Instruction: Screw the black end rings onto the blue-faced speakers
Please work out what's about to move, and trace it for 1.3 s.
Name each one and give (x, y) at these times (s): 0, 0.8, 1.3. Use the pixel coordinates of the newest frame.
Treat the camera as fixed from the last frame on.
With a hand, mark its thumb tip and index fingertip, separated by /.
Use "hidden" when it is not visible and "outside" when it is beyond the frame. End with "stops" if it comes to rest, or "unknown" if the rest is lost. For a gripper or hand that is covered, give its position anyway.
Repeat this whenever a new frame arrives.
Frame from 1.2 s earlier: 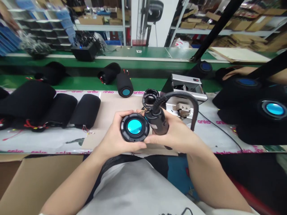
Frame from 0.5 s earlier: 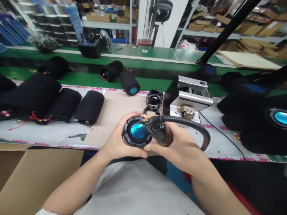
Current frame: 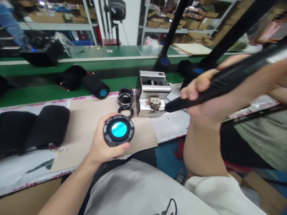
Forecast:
black corded electric screwdriver: (150, 112) (211, 64) (180, 77)
black blue-faced speaker: (119, 131) (138, 123) (137, 124)
left hand: (131, 141)/(117, 114) (149, 136)/(135, 109) (150, 136)/(135, 109)

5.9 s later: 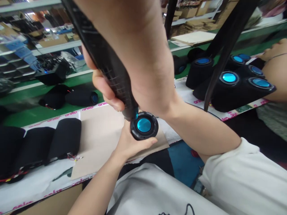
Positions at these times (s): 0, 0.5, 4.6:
black corded electric screwdriver: hidden (200, 44) (203, 122)
black blue-faced speaker: (144, 126) (143, 127) (95, 88)
black blue-faced speaker: (83, 97) (83, 97) (68, 104)
left hand: (159, 138)/(142, 113) (157, 138)/(137, 111) (77, 97)/(68, 93)

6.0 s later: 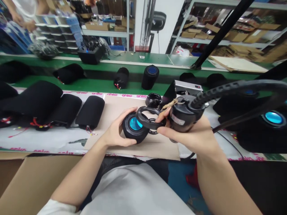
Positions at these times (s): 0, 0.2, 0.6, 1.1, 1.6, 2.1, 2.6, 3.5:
black corded electric screwdriver: (183, 118) (170, 116) (178, 116) (161, 115) (157, 112) (155, 115) (152, 116) outside
black blue-faced speaker: (135, 127) (135, 126) (135, 126) (134, 125) (135, 124) (135, 124) (133, 124) (155, 128)
black plastic end ring: (148, 117) (153, 106) (154, 110) (135, 121) (136, 120) (136, 123) (134, 124) (153, 128)
left hand: (138, 145)/(137, 108) (138, 143)/(127, 105) (144, 139)/(135, 111) (142, 141)/(131, 102) (143, 140)/(125, 96) (143, 141)/(126, 95) (144, 150)/(133, 103) (163, 143)/(155, 114)
right hand: (155, 128)/(163, 117) (152, 114)/(160, 112) (156, 120)/(164, 115) (144, 129)/(143, 113) (139, 132)/(142, 108) (140, 134)/(140, 107) (137, 135)/(141, 113) outside/(246, 91)

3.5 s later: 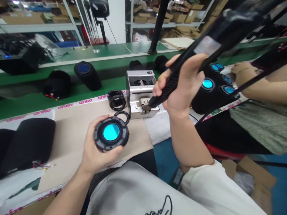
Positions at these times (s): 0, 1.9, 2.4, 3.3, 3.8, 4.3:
black corded electric screwdriver: (200, 54) (174, 56) (164, 66) hidden hidden hidden
black blue-faced speaker: (111, 134) (112, 133) (112, 133) (108, 134) (111, 140) (111, 133)
left hand: (124, 145)/(108, 118) (125, 145)/(107, 117) (125, 144)/(107, 117) (125, 143)/(109, 119) (126, 140)/(117, 127) (124, 145)/(108, 117)
right hand: (194, 56)/(170, 70) (146, 10)/(155, 57) (160, 58)/(150, 75) unknown

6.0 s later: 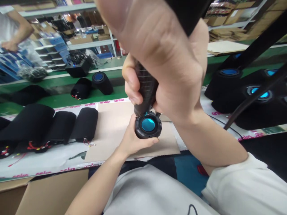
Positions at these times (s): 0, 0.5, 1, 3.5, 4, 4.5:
black corded electric screwdriver: (215, 49) (271, 31) (227, 69) hidden hidden (199, 138)
black blue-faced speaker: (148, 125) (146, 126) (142, 128) (125, 115) (113, 85) (114, 85)
black blue-faced speaker: (103, 83) (103, 83) (103, 83) (103, 83) (103, 83) (95, 82)
black plastic end ring: (148, 125) (148, 125) (148, 127) (124, 103) hidden hidden
left hand: (161, 140)/(146, 116) (158, 138)/(142, 112) (158, 139)/(142, 113) (135, 120)/(119, 105) (116, 75)/(111, 73) (97, 84)/(82, 74)

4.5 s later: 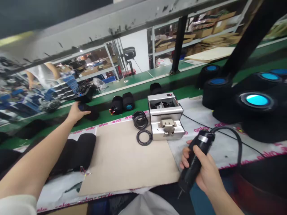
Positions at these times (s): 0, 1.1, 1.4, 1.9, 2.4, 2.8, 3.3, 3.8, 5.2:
black corded electric screwdriver: (196, 160) (143, 140) (148, 138) (162, 151) (117, 174) (130, 151) (133, 148) (134, 146) (134, 150)
black blue-faced speaker: (88, 111) (103, 154) (110, 157) (117, 161) (115, 153) (118, 161) (115, 161) stops
black plastic end ring: (144, 137) (141, 140) (140, 140) (141, 146) (110, 153) (116, 160) (117, 159) (117, 160) (116, 158)
left hand: (95, 109)/(83, 103) (118, 169)/(106, 131) (120, 182)/(115, 133) (125, 184)/(123, 143) (123, 178)/(123, 142) (128, 183)/(120, 142) (127, 184)/(118, 137) (126, 186)/(116, 137) (124, 184)/(117, 142)
right hand: (191, 146)/(188, 143) (151, 147)/(145, 139) (146, 148)/(146, 138) (144, 155)/(153, 147) (125, 176)/(108, 166) (117, 181)/(120, 139) (121, 171)/(127, 142) (120, 172)/(126, 140) (119, 173)/(125, 138)

